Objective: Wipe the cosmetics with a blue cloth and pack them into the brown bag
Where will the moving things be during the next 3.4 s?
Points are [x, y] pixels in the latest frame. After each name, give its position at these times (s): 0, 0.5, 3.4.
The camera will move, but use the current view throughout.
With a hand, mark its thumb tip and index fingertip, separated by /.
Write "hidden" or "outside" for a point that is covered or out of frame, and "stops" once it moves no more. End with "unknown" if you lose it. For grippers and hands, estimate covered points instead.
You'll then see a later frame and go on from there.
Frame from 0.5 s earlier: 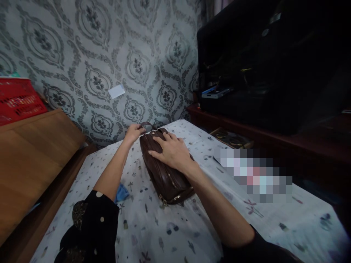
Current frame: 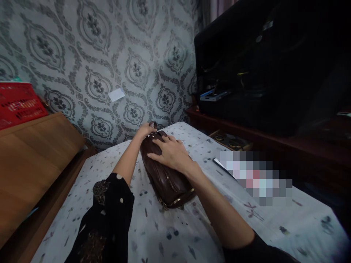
right hand: [149, 153]/[153, 141] [148, 155]/[152, 142] [162, 157]/[163, 146]

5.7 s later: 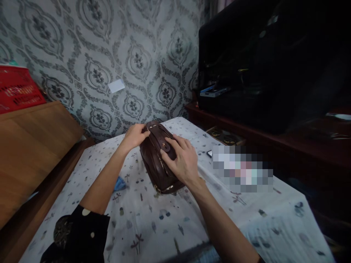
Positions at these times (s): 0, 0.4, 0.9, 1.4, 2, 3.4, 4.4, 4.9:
left hand: [149, 132]/[148, 134] [162, 124]/[159, 127] [159, 125]/[157, 124] [151, 145]/[141, 139] [147, 138]/[147, 137] [165, 128]/[159, 128] [147, 134]/[141, 138] [149, 138]/[144, 143]

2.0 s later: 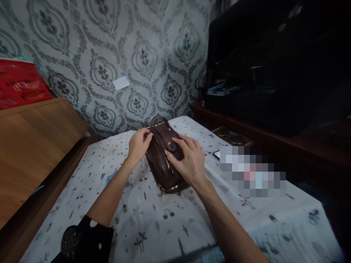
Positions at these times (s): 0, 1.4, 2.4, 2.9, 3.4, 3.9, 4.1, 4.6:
left hand: [152, 136]/[152, 135] [172, 126]/[166, 127] [152, 132]/[147, 136] [155, 136]/[150, 141] [174, 127]/[168, 130] [174, 129]/[169, 132] [160, 132]/[155, 135] [160, 137]/[154, 143]
right hand: [168, 150]/[171, 140] [169, 149]/[171, 141] [167, 150]/[172, 140] [169, 148]/[172, 140] [181, 144]/[179, 144] [180, 145]/[178, 143] [170, 148]/[175, 141] [169, 149]/[174, 141]

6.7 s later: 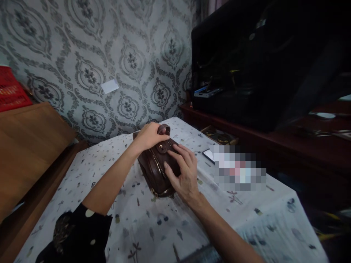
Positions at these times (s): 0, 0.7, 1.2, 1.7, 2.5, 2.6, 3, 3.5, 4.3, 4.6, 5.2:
left hand: [168, 136]/[162, 138] [172, 136]/[165, 140] [149, 142]/[142, 148] [152, 146]/[144, 152] [172, 137]/[165, 140] [172, 136]/[165, 139] [175, 137]/[168, 141] [161, 137]/[157, 143] [156, 148]/[151, 157] [155, 148]/[153, 153] [169, 167]/[170, 155]
right hand: [166, 162]/[166, 152] [167, 161]/[166, 150] [160, 163]/[162, 149] [161, 163]/[161, 151] [169, 161]/[180, 144] [167, 162]/[180, 144] [166, 163]/[181, 144] [162, 166]/[179, 144] [161, 166]/[175, 145] [172, 169]/[181, 148] [170, 167]/[180, 147]

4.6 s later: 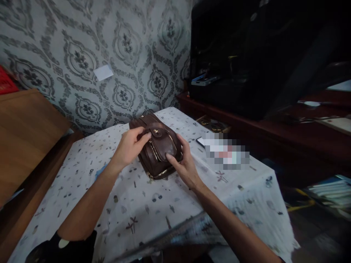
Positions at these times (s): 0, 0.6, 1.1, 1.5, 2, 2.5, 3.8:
left hand: [151, 134]/[150, 139] [164, 151]/[166, 140] [161, 151]/[167, 146] [164, 156]/[166, 148] [163, 154]/[164, 148] [144, 135]/[142, 137] [169, 127]/[166, 130]
right hand: [168, 153]/[176, 134] [166, 152]/[176, 133] [172, 147]/[176, 132] [173, 149]/[175, 129] [168, 154]/[174, 133] [164, 151]/[175, 134] [165, 155]/[175, 133]

